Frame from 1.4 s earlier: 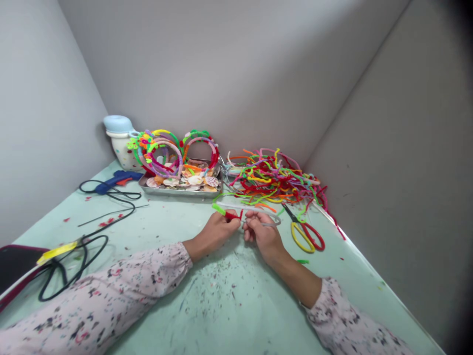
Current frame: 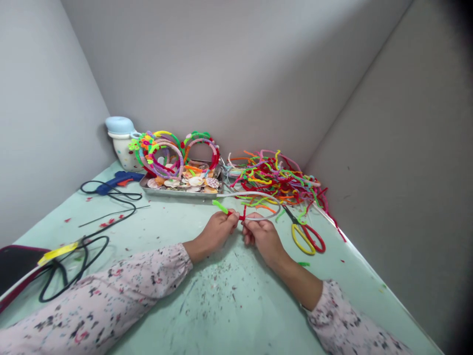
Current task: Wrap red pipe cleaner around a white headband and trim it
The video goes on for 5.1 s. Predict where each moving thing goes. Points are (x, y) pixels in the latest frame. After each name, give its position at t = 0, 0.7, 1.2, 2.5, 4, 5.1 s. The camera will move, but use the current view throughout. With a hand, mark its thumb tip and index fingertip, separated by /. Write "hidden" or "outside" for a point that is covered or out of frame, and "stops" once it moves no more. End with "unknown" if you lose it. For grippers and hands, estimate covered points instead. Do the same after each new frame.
white headband with green tip: (250, 207) (251, 210) (251, 210) (251, 218) (247, 207) (243, 217)
left hand: (239, 213)/(234, 229) (241, 214)/(235, 230) (241, 215)/(235, 230) (243, 218)/(243, 232) (237, 218)/(233, 227) (237, 218)/(233, 230)

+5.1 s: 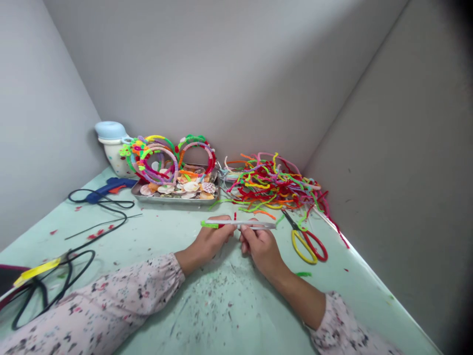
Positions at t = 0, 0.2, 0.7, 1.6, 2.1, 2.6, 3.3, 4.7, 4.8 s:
left hand: (234, 224)/(230, 237) (233, 225)/(229, 237) (236, 226)/(233, 236) (237, 226)/(241, 225) (236, 225)/(241, 224) (237, 225)/(240, 224) (237, 224)/(240, 228) (236, 223)/(239, 223) (237, 221)/(239, 224)

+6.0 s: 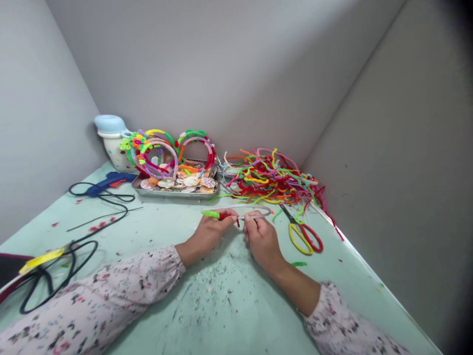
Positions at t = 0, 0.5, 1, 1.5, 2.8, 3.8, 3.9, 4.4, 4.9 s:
left hand: (236, 217)/(238, 223) (236, 217)/(237, 224) (236, 218)/(236, 225) (236, 219)/(235, 229) stops

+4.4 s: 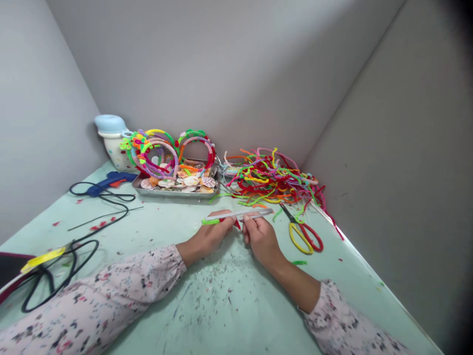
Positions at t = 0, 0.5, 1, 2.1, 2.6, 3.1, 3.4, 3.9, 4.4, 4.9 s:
right hand: (246, 216)/(245, 231) (248, 215)/(246, 226) (245, 216)/(243, 228) (246, 214)/(244, 229) (249, 213)/(246, 225) (248, 213)/(246, 227) (249, 212)/(247, 226) (248, 213)/(245, 227) (247, 214)/(242, 218) (246, 214)/(243, 222)

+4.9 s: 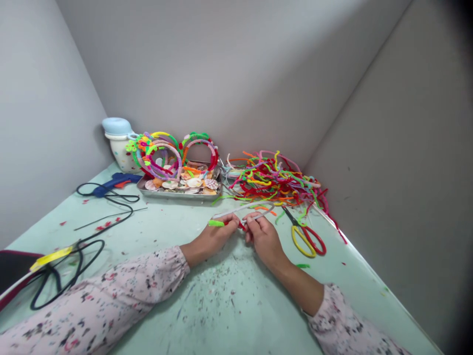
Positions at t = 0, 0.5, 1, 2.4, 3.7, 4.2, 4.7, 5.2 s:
white headband with green tip: (243, 210) (243, 210) (242, 204) (246, 215) (244, 198) stops
left hand: (238, 221)/(240, 231) (240, 223)/(241, 232) (235, 221)/(234, 233) (242, 223)/(243, 239) (236, 222)/(229, 231) stops
right hand: (249, 217)/(246, 225) (249, 217)/(246, 227) (247, 220)/(243, 220) (248, 220)/(248, 236) (242, 224)/(239, 224) stops

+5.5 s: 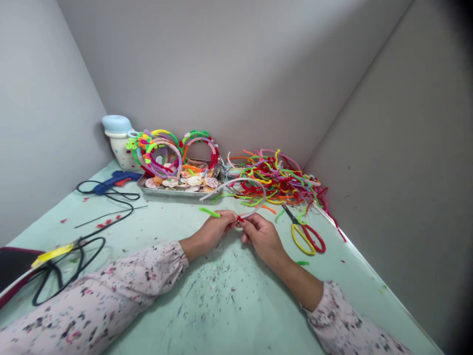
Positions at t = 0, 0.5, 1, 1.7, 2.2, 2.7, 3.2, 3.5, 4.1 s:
white headband with green tip: (244, 195) (244, 196) (245, 198) (244, 207) (245, 219) (245, 212) (249, 223) (249, 224) (247, 219)
left hand: (236, 219)/(230, 229) (236, 219)/(230, 229) (236, 220)/(232, 228) (238, 219)/(239, 232) (242, 220)/(243, 236) stops

